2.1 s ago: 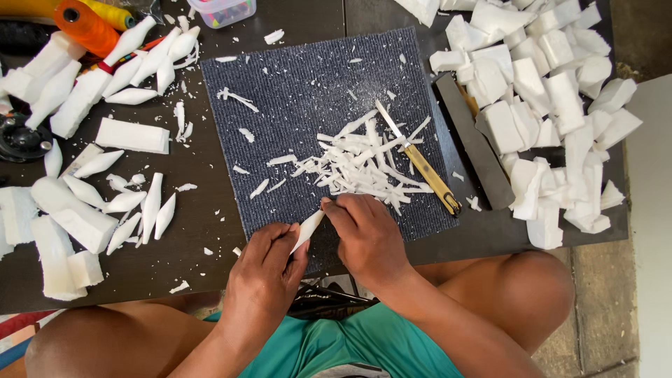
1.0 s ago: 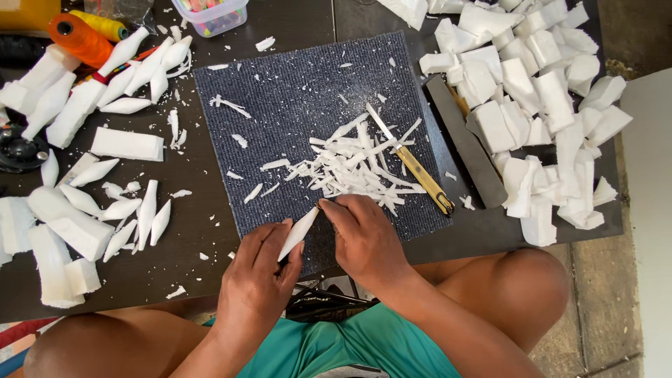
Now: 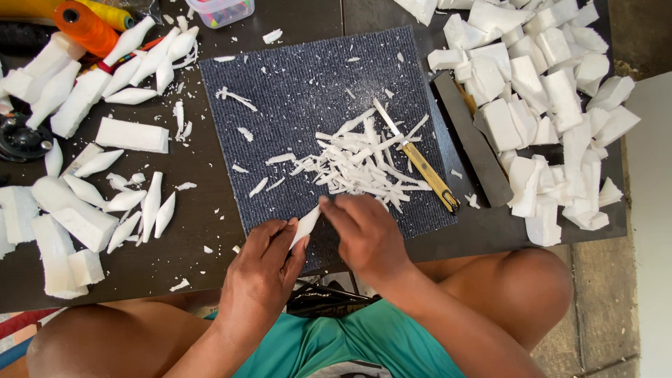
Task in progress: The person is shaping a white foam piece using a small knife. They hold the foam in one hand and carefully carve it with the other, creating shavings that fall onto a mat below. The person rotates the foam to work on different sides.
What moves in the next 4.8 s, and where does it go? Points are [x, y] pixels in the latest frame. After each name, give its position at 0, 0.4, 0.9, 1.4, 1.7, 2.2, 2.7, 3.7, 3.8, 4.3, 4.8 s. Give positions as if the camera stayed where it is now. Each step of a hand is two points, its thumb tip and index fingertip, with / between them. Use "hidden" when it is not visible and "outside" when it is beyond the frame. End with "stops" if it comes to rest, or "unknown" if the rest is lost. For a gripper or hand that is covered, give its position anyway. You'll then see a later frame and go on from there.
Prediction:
small gray sandpaper scrap: hidden hidden hidden hidden [332, 198] [348, 216] [345, 225] [344, 220] [346, 218] [330, 221] [323, 220]
right hand: [340, 213]/[322, 198] [341, 234]/[313, 215] [354, 214]/[327, 198] [325, 229]/[308, 221] [352, 210]/[335, 194] [356, 216]/[342, 210] [352, 225]/[341, 219] [350, 224]/[352, 214] [348, 227]/[348, 208] [332, 232]/[332, 224] [327, 237]/[319, 220]

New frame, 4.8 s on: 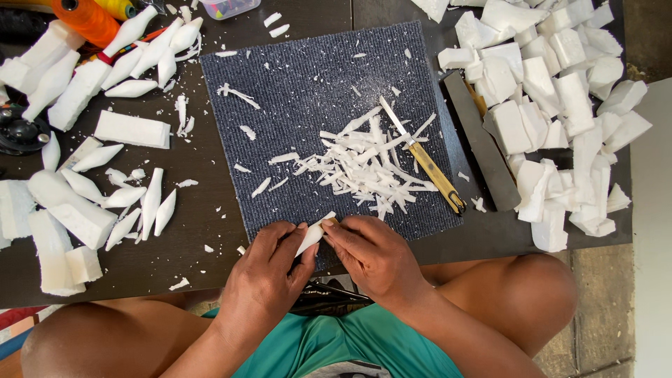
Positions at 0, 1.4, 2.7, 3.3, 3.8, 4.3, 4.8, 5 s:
right hand: [332, 240]/[324, 223] [355, 220]/[333, 206] [340, 238]/[324, 224] [332, 238]/[326, 228] [352, 213]/[336, 204] [345, 214]/[332, 205] [342, 224]/[323, 210] [332, 236]/[315, 225]

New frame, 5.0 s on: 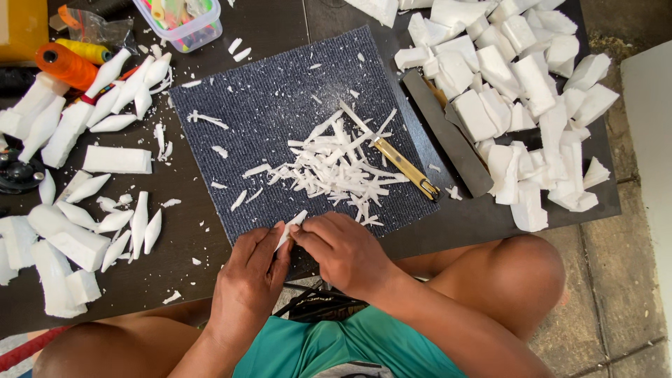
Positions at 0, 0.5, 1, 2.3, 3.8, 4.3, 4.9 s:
right hand: [308, 239]/[291, 229] [324, 218]/[307, 206] [322, 222]/[313, 202] [320, 224]/[307, 208] [324, 220]/[306, 200] [315, 230]/[296, 215] [320, 226]/[298, 209]

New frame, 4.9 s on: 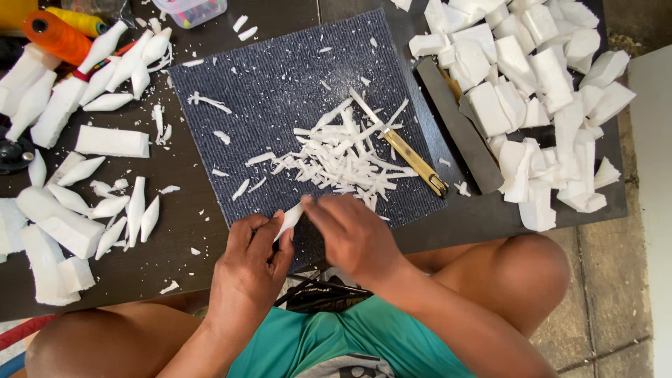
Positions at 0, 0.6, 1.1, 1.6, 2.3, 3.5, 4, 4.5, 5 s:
white spindle-shaped foam piece: [290, 218] [290, 217] [290, 218] [304, 238] [298, 231] [297, 225] stops
small gray sandpaper scrap: hidden hidden [316, 189] [323, 188] [321, 193] [312, 204] [313, 202] stops
left hand: [288, 236]/[280, 215] [287, 235]/[280, 214] [293, 239]/[282, 217] [299, 250]/[293, 235] [299, 246]/[289, 225] [300, 241]/[287, 221] [299, 240]/[289, 225] stops
right hand: [325, 217]/[303, 199] [326, 211]/[307, 191] [337, 201]/[319, 181] [338, 196]/[326, 182] [338, 203]/[326, 187] [336, 214]/[314, 197] [333, 216]/[313, 199] [324, 230]/[305, 212] [339, 216]/[320, 194]

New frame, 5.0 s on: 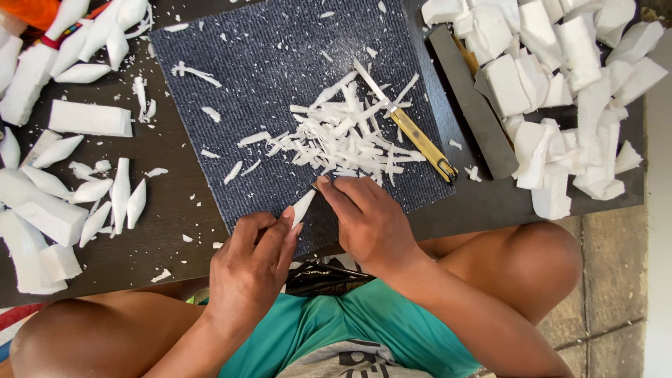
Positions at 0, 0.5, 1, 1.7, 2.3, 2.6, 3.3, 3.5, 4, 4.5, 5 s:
left hand: [295, 227]/[289, 214] [296, 229]/[283, 207] [295, 229]/[280, 208] [290, 228]/[278, 202] [290, 229]/[278, 202] [290, 228]/[278, 202] [290, 229]/[276, 203] [290, 229]/[281, 201] [287, 229]/[281, 203] [291, 228]/[281, 202] [286, 226]/[276, 201]
right hand: [340, 202]/[320, 180] [323, 213]/[302, 195] [328, 213]/[306, 192] [336, 199]/[317, 180] [333, 197]/[313, 176] [335, 193]/[315, 175] [336, 206]/[308, 185] [333, 194]/[313, 174] [311, 223]/[287, 206] [329, 196]/[312, 173] [320, 206]/[300, 183]

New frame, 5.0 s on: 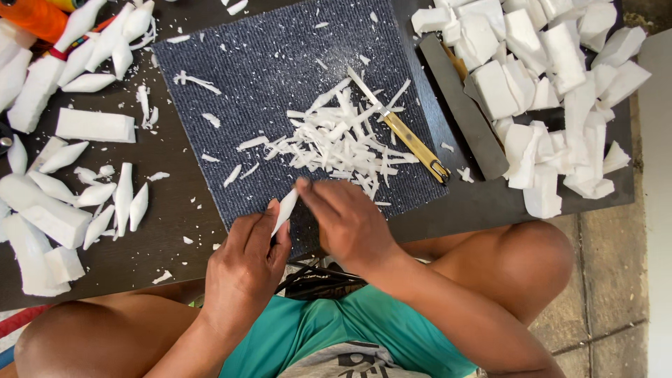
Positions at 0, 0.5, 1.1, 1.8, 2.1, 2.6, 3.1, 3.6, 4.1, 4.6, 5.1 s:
white spindle-shaped foam piece: [285, 210] [283, 210] [283, 207] [286, 204] [286, 204] [289, 204] [258, 199] [280, 199] [290, 198] [287, 203] [284, 206]
small gray sandpaper scrap: hidden hidden hidden hidden hidden [309, 173] [314, 188] [305, 201] [308, 194] hidden hidden
left hand: [285, 227]/[275, 202] [283, 226]/[273, 202] [283, 224]/[272, 199] [283, 223]/[273, 196] [283, 223]/[272, 196] [294, 219]/[279, 194] [246, 212]/[258, 198] [287, 219]/[278, 187] [289, 212]/[279, 199] [287, 211]/[275, 206] [279, 217]/[272, 212]
right hand: [318, 206]/[298, 184] [309, 221]/[287, 203] [313, 217]/[291, 196] [321, 203]/[297, 182] [318, 198]/[300, 177] [329, 187]/[314, 166] [329, 204]/[316, 183] [319, 226]/[306, 201] [320, 212]/[314, 187] [323, 203]/[301, 187] [310, 218]/[287, 202]

